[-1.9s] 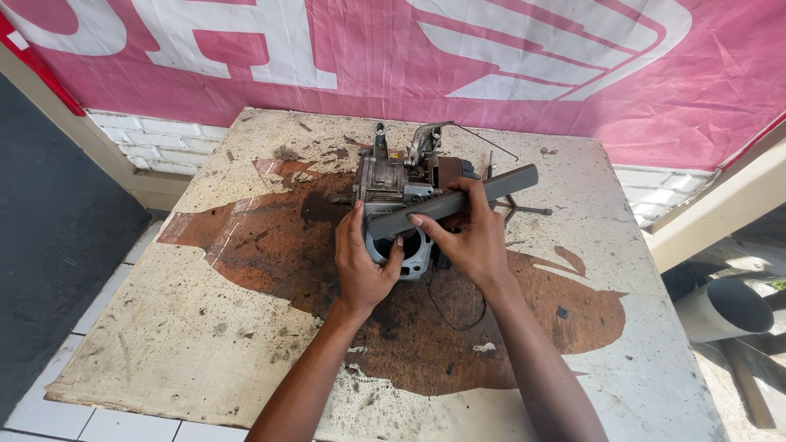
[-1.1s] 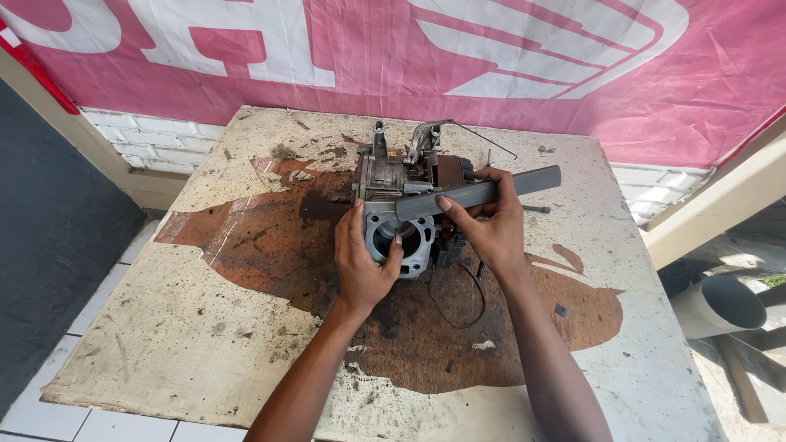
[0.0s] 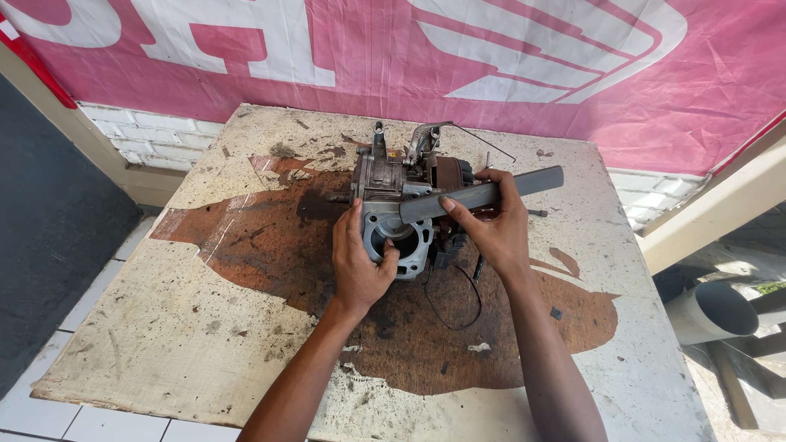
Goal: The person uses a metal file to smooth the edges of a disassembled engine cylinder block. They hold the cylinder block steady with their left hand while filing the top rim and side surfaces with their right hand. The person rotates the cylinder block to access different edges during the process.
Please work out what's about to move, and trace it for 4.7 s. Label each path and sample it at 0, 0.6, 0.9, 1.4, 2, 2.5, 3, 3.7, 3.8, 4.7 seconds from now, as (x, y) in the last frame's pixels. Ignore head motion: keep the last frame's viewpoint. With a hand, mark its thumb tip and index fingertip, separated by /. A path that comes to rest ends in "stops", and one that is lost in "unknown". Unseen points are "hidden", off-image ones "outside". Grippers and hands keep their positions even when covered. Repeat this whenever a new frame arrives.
flat grey metal file: (481, 194) (462, 204) (465, 204) (474, 197) (483, 195) (475, 200) (466, 203) (473, 204) (485, 200) (493, 192)
right hand: (444, 200)/(477, 176) (423, 211)/(459, 189) (427, 211)/(462, 190) (433, 201)/(469, 182) (442, 200)/(479, 179) (439, 203)/(467, 184) (437, 218)/(458, 193) (445, 229)/(462, 193) (457, 222)/(476, 187) (457, 215)/(478, 179)

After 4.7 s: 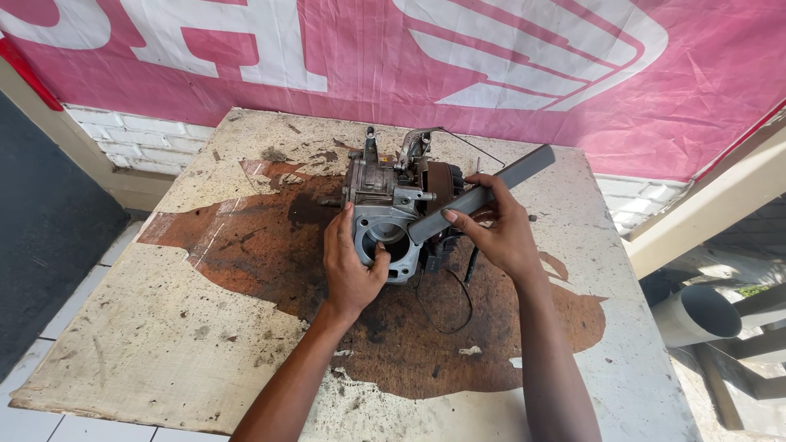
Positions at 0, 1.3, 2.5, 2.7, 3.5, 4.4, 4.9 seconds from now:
flat grey metal file: (481, 194) (472, 199) (479, 195) (466, 198) (458, 200) (587, 179) (564, 179)
left hand: (377, 241)/(350, 203) (376, 242)/(350, 204) (380, 241)/(351, 204) (380, 241)/(352, 203) (380, 241)/(350, 204) (417, 250)/(352, 204) (432, 221)/(364, 186)
right hand: (446, 217)/(467, 181) (443, 219)/(462, 189) (451, 215)/(470, 184) (436, 216)/(456, 185) (427, 217)/(446, 185) (540, 177)/(564, 160) (523, 180)/(539, 166)

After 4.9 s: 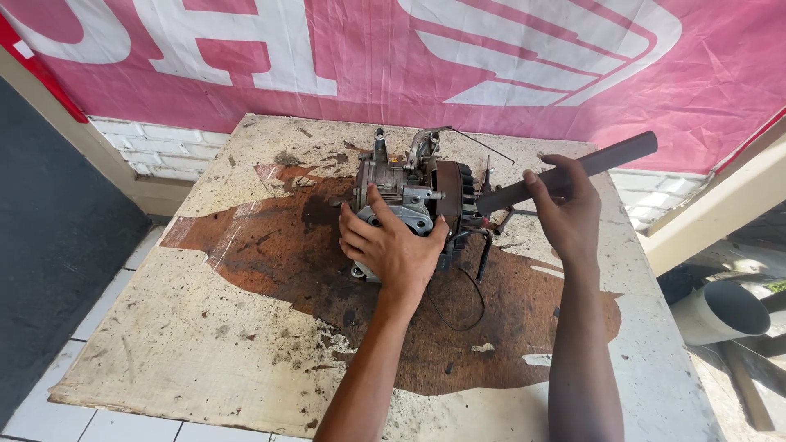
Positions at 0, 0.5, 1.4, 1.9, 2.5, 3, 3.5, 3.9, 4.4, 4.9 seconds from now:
flat grey metal file: (567, 173) (576, 178) (503, 204) (515, 180) (500, 193) (492, 208) (507, 199) (513, 192) (485, 212) (497, 211)
engine cylinder block: (418, 211) (412, 212) (426, 230) (420, 230) (420, 228) (418, 232) (421, 230) (426, 228) (418, 235) (415, 229)
left hand: (437, 218)/(370, 184) (415, 240)/(376, 203) (408, 271)/(382, 219) (414, 255)/(379, 203) (414, 256)/(376, 203) (414, 257)/(375, 202) (415, 258)/(383, 215) (425, 250)/(400, 215) (420, 268)/(433, 209) (423, 265)/(420, 218)
right hand: (527, 175)/(542, 161) (541, 176)/(556, 162) (466, 209)/(491, 188) (496, 170)/(507, 162) (466, 199)/(494, 165) (458, 221)/(489, 177) (469, 215)/(504, 170) (474, 206)/(511, 164) (453, 231)/(483, 180) (466, 239)/(492, 194)

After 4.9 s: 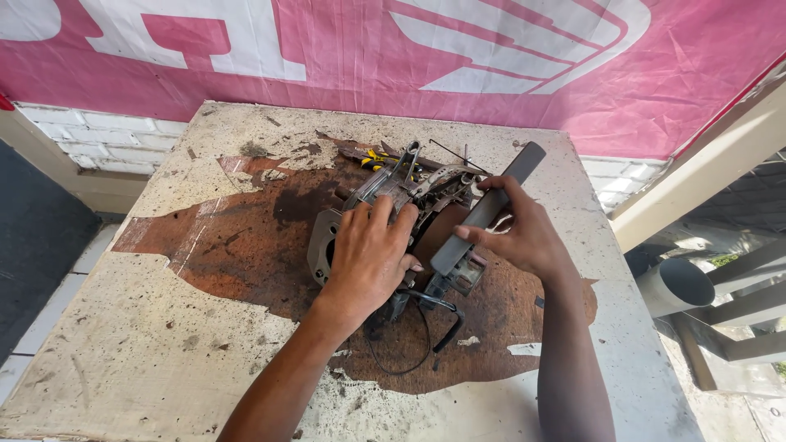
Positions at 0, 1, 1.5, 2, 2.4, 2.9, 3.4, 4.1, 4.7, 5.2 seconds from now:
flat grey metal file: (489, 207) (519, 195) (516, 195) (483, 206) (481, 200) (495, 186) (485, 193) (477, 195) (499, 192) (496, 199)
left hand: (411, 264)/(408, 215) (400, 269)/(422, 216) (407, 209)/(393, 228) stops
right hand: (458, 237)/(481, 189) (476, 223)/(497, 190) (468, 214)/(484, 200) (445, 217)/(456, 212) (435, 219)/(452, 209) (452, 207)/(468, 187) (449, 210)/(461, 191) (444, 208)/(453, 196) (463, 208)/(473, 192) (463, 219)/(469, 198)

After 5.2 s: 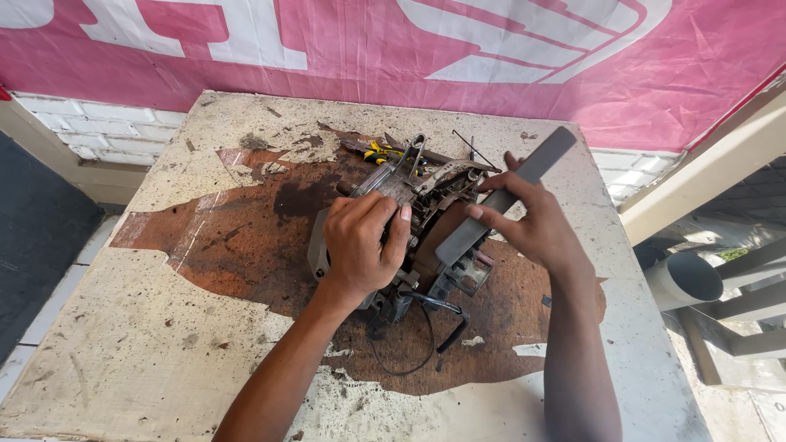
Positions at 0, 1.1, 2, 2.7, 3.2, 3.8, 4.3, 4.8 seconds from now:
flat grey metal file: (506, 195) (532, 180) (499, 192) (494, 190) (515, 185) (490, 193) (488, 194) (518, 179)
right hand: (470, 216)/(477, 193) (491, 194)/(498, 166) (460, 207)/(469, 184) (455, 201)/(466, 182) (482, 187)/(493, 175) (448, 209)/(462, 187) (452, 207)/(459, 188) (484, 181)/(499, 161)

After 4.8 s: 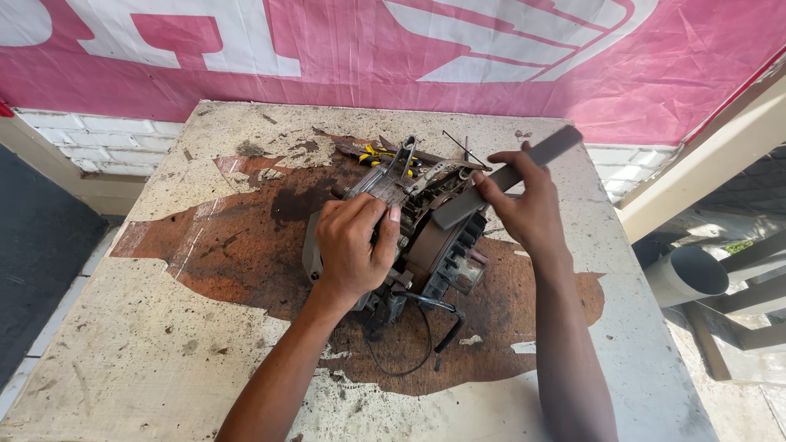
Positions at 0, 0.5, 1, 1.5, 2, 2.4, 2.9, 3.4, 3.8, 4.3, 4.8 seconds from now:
flat grey metal file: (507, 178) (511, 182) (502, 182) (469, 200) (472, 197) (475, 197) (473, 196) (501, 182) (504, 180) (513, 179) (499, 190)
right hand: (473, 181)/(489, 161) (480, 182)/(495, 166) (467, 186)/(483, 175) (429, 213)/(445, 196) (437, 210)/(455, 192) (436, 211)/(457, 193) (446, 194)/(447, 204) (475, 174)/(477, 176) (483, 172)/(485, 173) (492, 168)/(496, 174) (481, 179)/(480, 185)

